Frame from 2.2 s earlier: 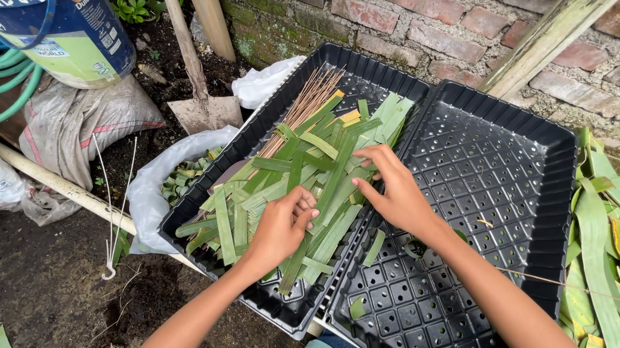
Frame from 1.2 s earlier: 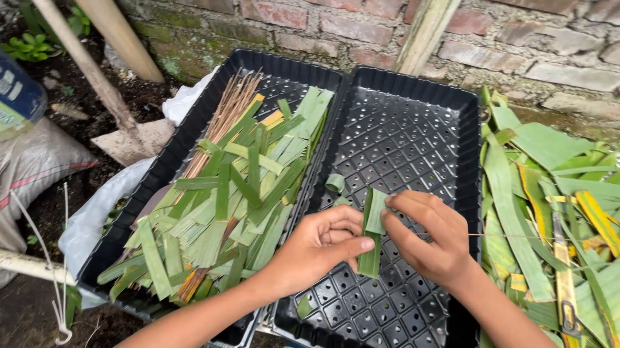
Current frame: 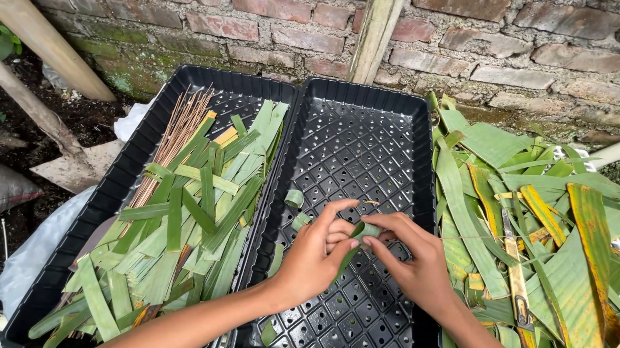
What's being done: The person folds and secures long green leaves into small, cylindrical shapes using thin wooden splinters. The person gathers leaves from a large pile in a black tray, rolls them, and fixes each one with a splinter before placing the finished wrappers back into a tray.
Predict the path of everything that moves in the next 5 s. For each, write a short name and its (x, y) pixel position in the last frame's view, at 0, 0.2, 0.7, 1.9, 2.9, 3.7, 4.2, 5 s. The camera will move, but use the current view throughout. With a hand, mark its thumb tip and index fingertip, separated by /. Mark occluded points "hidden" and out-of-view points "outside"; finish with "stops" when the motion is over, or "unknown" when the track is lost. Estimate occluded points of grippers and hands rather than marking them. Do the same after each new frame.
green leaf strip for rolling: (358, 237) (356, 243) (344, 255) (361, 242) (367, 232) (357, 224) (355, 227) (367, 227)
left hand: (356, 245)/(357, 202) (351, 251)/(353, 262) (346, 234)/(361, 243) (357, 246)/(374, 233) (357, 242)/(362, 239) (353, 231)/(357, 229) (353, 230)/(356, 230) (362, 243)/(365, 237)
right hand: (366, 240)/(362, 221) (368, 237)/(370, 224) (357, 264)/(358, 244) (368, 255)/(377, 244) (370, 246)/(367, 242) (376, 248)/(382, 231) (391, 240)/(397, 245) (380, 247)/(374, 245)

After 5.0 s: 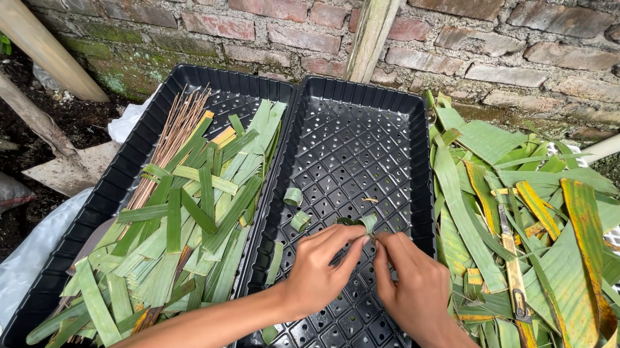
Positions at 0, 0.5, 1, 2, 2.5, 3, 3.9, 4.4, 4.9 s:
green leaf strip for rolling: (368, 224) (368, 224) (368, 241) (363, 231) (355, 227) (373, 243) (361, 205) stops
thin wooden splinter: hidden hidden (463, 300) (459, 279) (454, 281) (449, 282) (403, 218) stops
left hand: (363, 240)/(366, 235) (359, 238)/(364, 232) (365, 236)/(372, 242) (361, 235)/(366, 239) (352, 231)/(359, 236) (369, 248)/(375, 248) (344, 209)/(357, 199) unknown
right hand: (381, 244)/(375, 242) (377, 240)/(369, 240) (382, 253)/(379, 266) (386, 240)/(374, 253) (392, 251)/(391, 254) (383, 247)/(388, 256) (423, 237)/(435, 218) unknown

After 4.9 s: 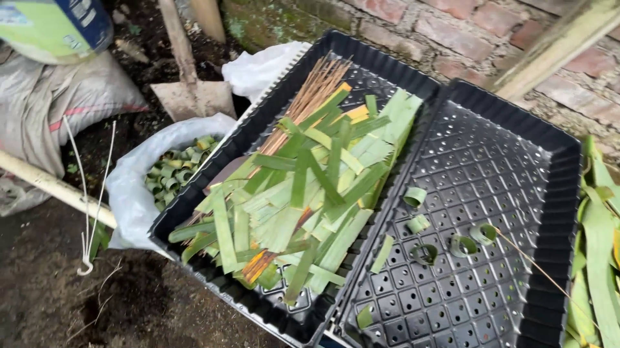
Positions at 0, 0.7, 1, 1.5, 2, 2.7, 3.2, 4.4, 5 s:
green leaf strip for rolling: hidden hidden hidden (377, 217) (499, 300) (513, 313) (501, 295) (489, 280) (524, 288)
left hand: outside (318, 259)/(320, 220) (312, 236)/(307, 228) (334, 244)/(333, 249) (492, 297)/(492, 293) (525, 288)/(537, 295) (499, 280)/(510, 281) (493, 263)/(501, 259) (523, 286)/(550, 282)
right hand: outside (348, 204)/(341, 201) (330, 205)/(327, 209) (425, 200)/(415, 193) (547, 266)/(543, 264) (555, 314)/(544, 294) (540, 302)/(538, 281) (478, 324)/(503, 289) (514, 299)/(510, 304)

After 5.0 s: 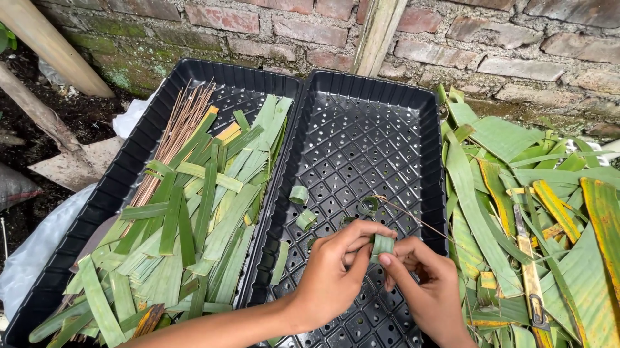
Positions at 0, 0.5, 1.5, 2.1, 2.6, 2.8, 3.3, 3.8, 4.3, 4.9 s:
green leaf strip for rolling: (383, 247) (389, 239) (354, 215) (362, 220) (368, 224) (373, 227) (371, 228) (370, 236) (372, 230) (368, 230)
thin wooden splinter: (419, 220) (419, 220) (438, 250) (452, 259) (455, 275) stops
left hand: (375, 247)/(392, 236) (387, 254)/(387, 247) (356, 218)/(356, 217) (362, 226)/(363, 224) (368, 237)/(367, 236) (369, 239)/(371, 241) (367, 226)/(377, 225) (367, 232)/(375, 237) (374, 239)/(377, 239) (368, 234)/(374, 236)
right hand: (382, 260)/(382, 265) (390, 250)/(394, 267) (379, 231)/(375, 232) (379, 235)/(373, 234) (381, 242)/(379, 248) (380, 242)/(384, 253) (388, 242)/(385, 248) (384, 245)/(383, 256) (383, 240)/(382, 253) (386, 245)/(385, 252)

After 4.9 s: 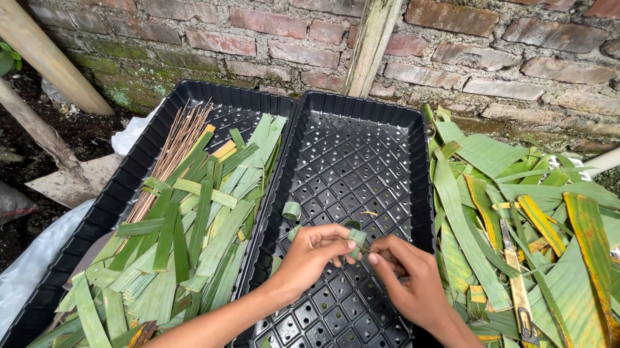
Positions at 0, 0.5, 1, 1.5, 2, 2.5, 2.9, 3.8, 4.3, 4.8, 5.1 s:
green leaf strip for rolling: (356, 242) (350, 228) (329, 195) (332, 175) stops
thin wooden splinter: (443, 284) (396, 235) (398, 244) (400, 252) stops
left hand: (355, 245)/(360, 247) (342, 238)/(343, 238) (305, 228)/(333, 216) (217, 255)/(230, 256) (176, 275)/(176, 254) (166, 293)/(167, 262) (148, 285)/(158, 258) (195, 242)/(195, 207) (205, 204)/(201, 175) (239, 192)/(243, 187) (227, 177)/(233, 178)
right hand: (371, 256)/(370, 263) (388, 238)/(389, 241) (365, 249)/(369, 224) (279, 256)/(273, 248) (193, 280)/(164, 248) (188, 256)/(174, 253) (191, 247)/(175, 238) (250, 171)/(235, 149) (253, 173)/(247, 165) (273, 186)/(272, 177) (278, 183)/(277, 180)

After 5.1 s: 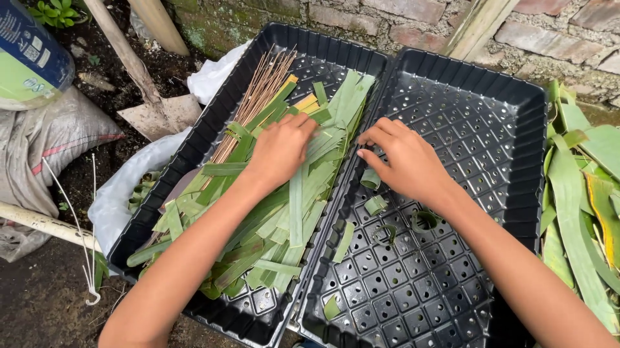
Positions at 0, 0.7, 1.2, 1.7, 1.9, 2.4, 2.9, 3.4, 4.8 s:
green leaf strip for rolling: hidden (314, 115) (323, 117) (391, 160) (436, 198) (512, 255) (486, 274) (454, 242) (461, 239)
left hand: (305, 136)/(310, 137) (299, 136)/(303, 128) (314, 157)/(308, 149) (377, 173)/(400, 179) (420, 212)/(443, 227) (487, 252)/(491, 229) (469, 250)/(481, 251) (439, 239)/(455, 235) (445, 240)/(463, 225)
right hand: (364, 151)/(362, 147) (338, 129)/(338, 110) (342, 124)/(338, 115) (414, 140)/(394, 129) (464, 173)/(449, 156) (544, 224)/(546, 226) (510, 252)/(499, 260) (470, 244)/(466, 223) (459, 249)/(456, 250)

